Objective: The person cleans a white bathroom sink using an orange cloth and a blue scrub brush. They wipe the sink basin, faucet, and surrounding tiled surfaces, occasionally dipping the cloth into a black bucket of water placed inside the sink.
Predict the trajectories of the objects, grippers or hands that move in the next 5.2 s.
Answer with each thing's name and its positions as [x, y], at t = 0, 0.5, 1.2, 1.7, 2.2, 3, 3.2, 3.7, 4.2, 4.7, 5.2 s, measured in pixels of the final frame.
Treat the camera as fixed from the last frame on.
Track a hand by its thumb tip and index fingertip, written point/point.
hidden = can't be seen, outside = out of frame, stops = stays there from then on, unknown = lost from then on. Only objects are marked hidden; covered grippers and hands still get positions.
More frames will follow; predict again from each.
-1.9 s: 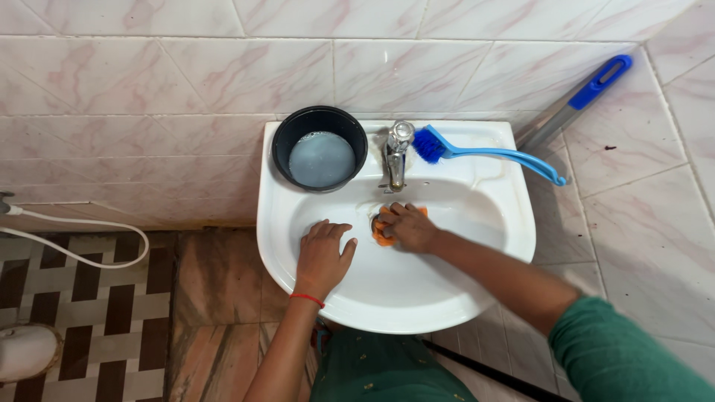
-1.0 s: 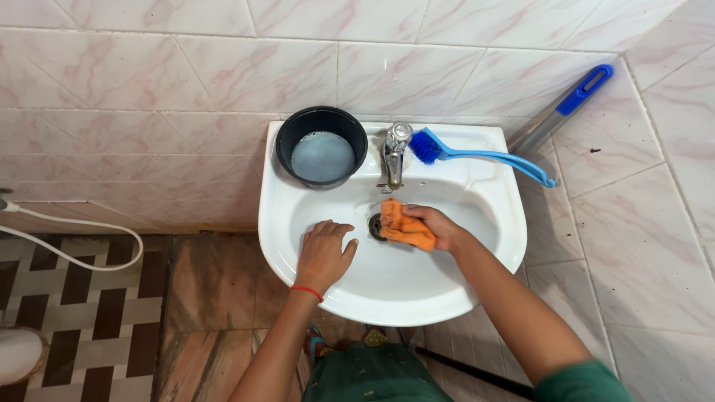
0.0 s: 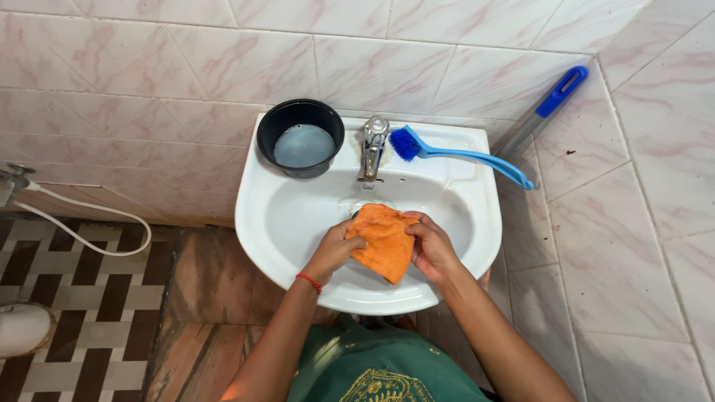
orange cloth: [383, 240] [384, 229] [375, 239] [384, 227] [370, 241] [355, 217] [342, 223] [358, 231] [375, 223] [383, 225] [363, 239]
left hand: [364, 244]/[370, 230] [333, 227]/[330, 215] [337, 234]/[334, 223] [337, 234]/[334, 222] [335, 233]/[333, 221] [340, 222]/[331, 206] [339, 220]/[329, 205] [339, 222]/[330, 207] [341, 222]/[332, 212] stops
right hand: [408, 229]/[405, 214] [396, 255]/[387, 238] [381, 239]/[371, 236] [381, 219]/[378, 208] [365, 248]/[357, 232] [330, 243]/[337, 214] [326, 253]/[313, 231] [325, 258]/[339, 234] [374, 240]/[369, 234] [378, 212]/[375, 215] [328, 261]/[318, 246]

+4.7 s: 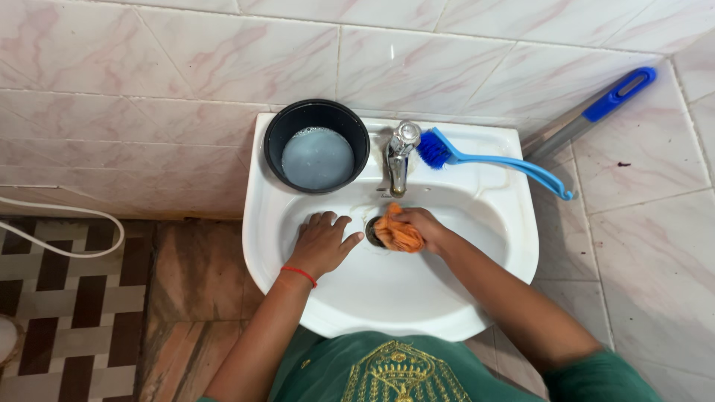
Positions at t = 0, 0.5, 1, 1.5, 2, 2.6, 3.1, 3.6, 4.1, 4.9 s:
orange cloth: [398, 231] [378, 248] [356, 266] [425, 265] [400, 303] [392, 307] [391, 324] [357, 334] [321, 321] [385, 305]
left hand: [360, 237]/[347, 223] [358, 236]/[345, 221] [361, 237]/[348, 220] [359, 238]/[345, 226] [326, 234]/[322, 221] [327, 221]/[326, 214] [327, 215]/[327, 217] stops
right hand: [393, 217]/[389, 219] [340, 274]/[328, 257] [352, 287]/[351, 261] [425, 282]/[414, 262] [400, 317]/[377, 312] [391, 322]/[369, 317] [394, 340]/[375, 337] [358, 348]/[351, 345] [318, 338]/[310, 331] [381, 322]/[370, 308]

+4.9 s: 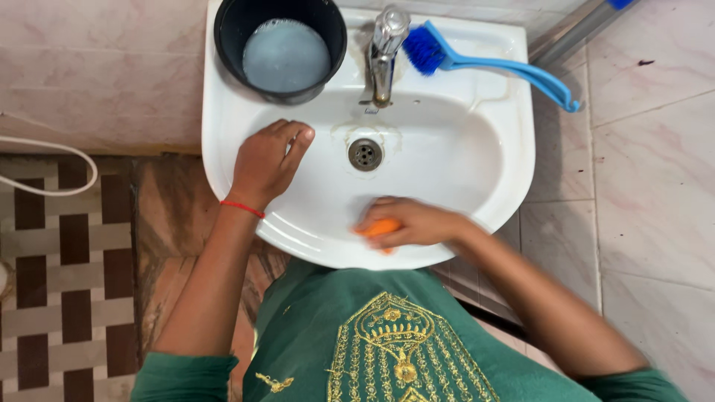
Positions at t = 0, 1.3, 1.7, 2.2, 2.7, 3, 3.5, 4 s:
orange cloth: [379, 230] [341, 203] [464, 109] [440, 175] [432, 53] [429, 56] [442, 57] [457, 70]
blue scrub brush: [489, 64] [489, 64] [489, 64] [450, 150] [400, 195] stops
left hand: [310, 130]/[309, 134] [332, 144]/[327, 146] [357, 150]/[356, 143] [346, 140]/[345, 136] [375, 130]/[380, 108] [371, 124]/[373, 96] [367, 124]/[375, 85] [373, 129]/[377, 88]
right hand: [375, 246]/[363, 234] [352, 213]/[329, 194] [473, 127]/[452, 101] [430, 181]/[420, 162] [429, 65]/[441, 28] [436, 74]/[436, 46] [448, 77]/[444, 47] [453, 76]/[456, 54]

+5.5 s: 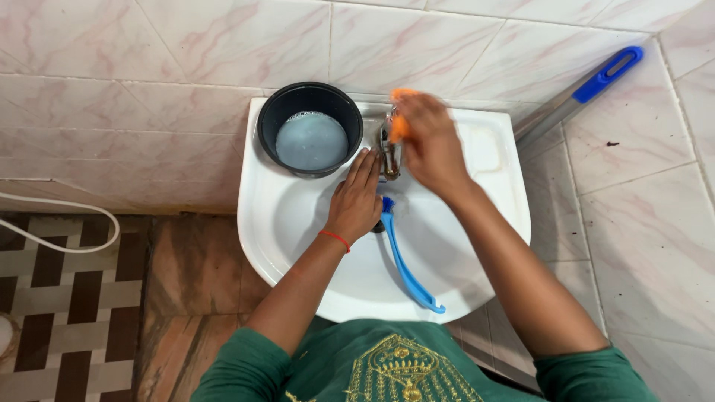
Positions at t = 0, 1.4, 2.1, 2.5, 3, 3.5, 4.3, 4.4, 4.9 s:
orange cloth: [401, 117] [377, 120] [379, 182] [389, 178] [395, 173] [396, 172] [405, 152] [407, 152] [461, 143]
right hand: [409, 143]/[398, 105] [383, 130]/[384, 108] [390, 188]/[380, 156] [396, 186]/[379, 154] [402, 187]/[386, 150] [409, 184]/[395, 149] [401, 169]/[403, 130] [403, 169]/[407, 131] [452, 157]/[468, 131]

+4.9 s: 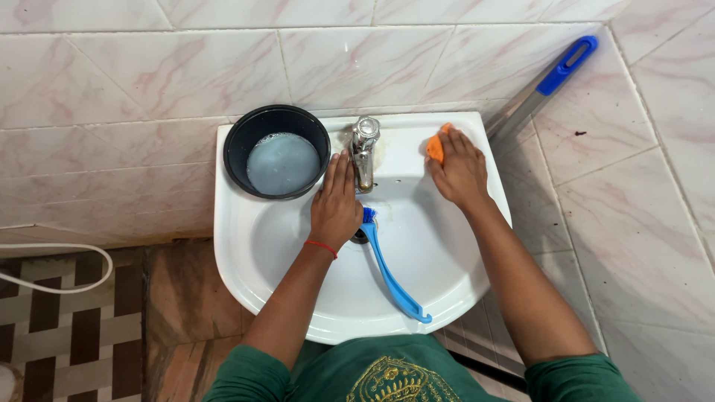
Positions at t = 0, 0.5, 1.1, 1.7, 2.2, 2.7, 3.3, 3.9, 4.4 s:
orange cloth: [437, 145] [382, 147] [441, 130] [439, 141] [407, 150] [457, 165] [464, 139] [392, 133] [471, 157]
right hand: [429, 161]/[442, 133] [395, 158]/[379, 132] [443, 143]/[451, 112] [427, 156]/[446, 127] [402, 164]/[411, 136] [445, 178]/[464, 157] [442, 145]/[475, 124] [375, 158]/[385, 123] [456, 172]/[472, 145]

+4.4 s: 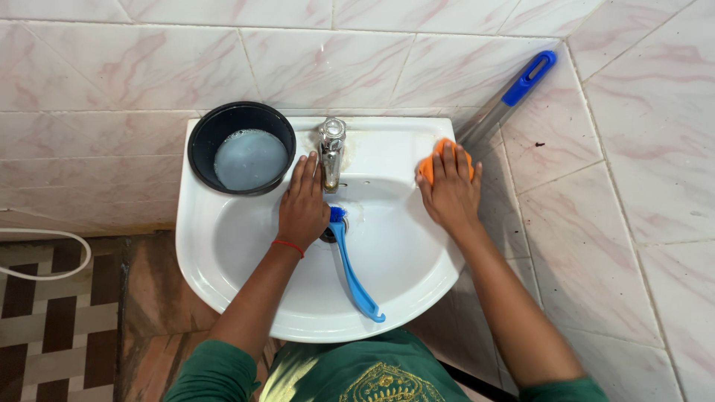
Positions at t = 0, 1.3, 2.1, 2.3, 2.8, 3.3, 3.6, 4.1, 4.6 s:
orange cloth: [436, 163] [410, 155] [371, 147] [352, 152] [357, 176] [370, 207] [363, 216] [277, 156] [247, 151]
small black bucket: [241, 148] [241, 148] [241, 148] [241, 148] [257, 181] [293, 229] [289, 231] [278, 227] [278, 227]
left hand: [318, 202]/[317, 162] [290, 218]/[272, 187] [229, 204]/[222, 196] [203, 186]/[201, 186] [233, 205]/[236, 203] [267, 237]/[259, 219] [271, 230]/[253, 216] [230, 169]/[217, 144] [218, 164]/[208, 142]
right hand: [420, 177]/[438, 151] [386, 169]/[409, 143] [351, 162]/[371, 136] [340, 170]/[352, 139] [353, 192]/[354, 166] [360, 201]/[365, 193] [351, 209]/[354, 205] [263, 177]/[280, 149] [234, 181]/[237, 145]

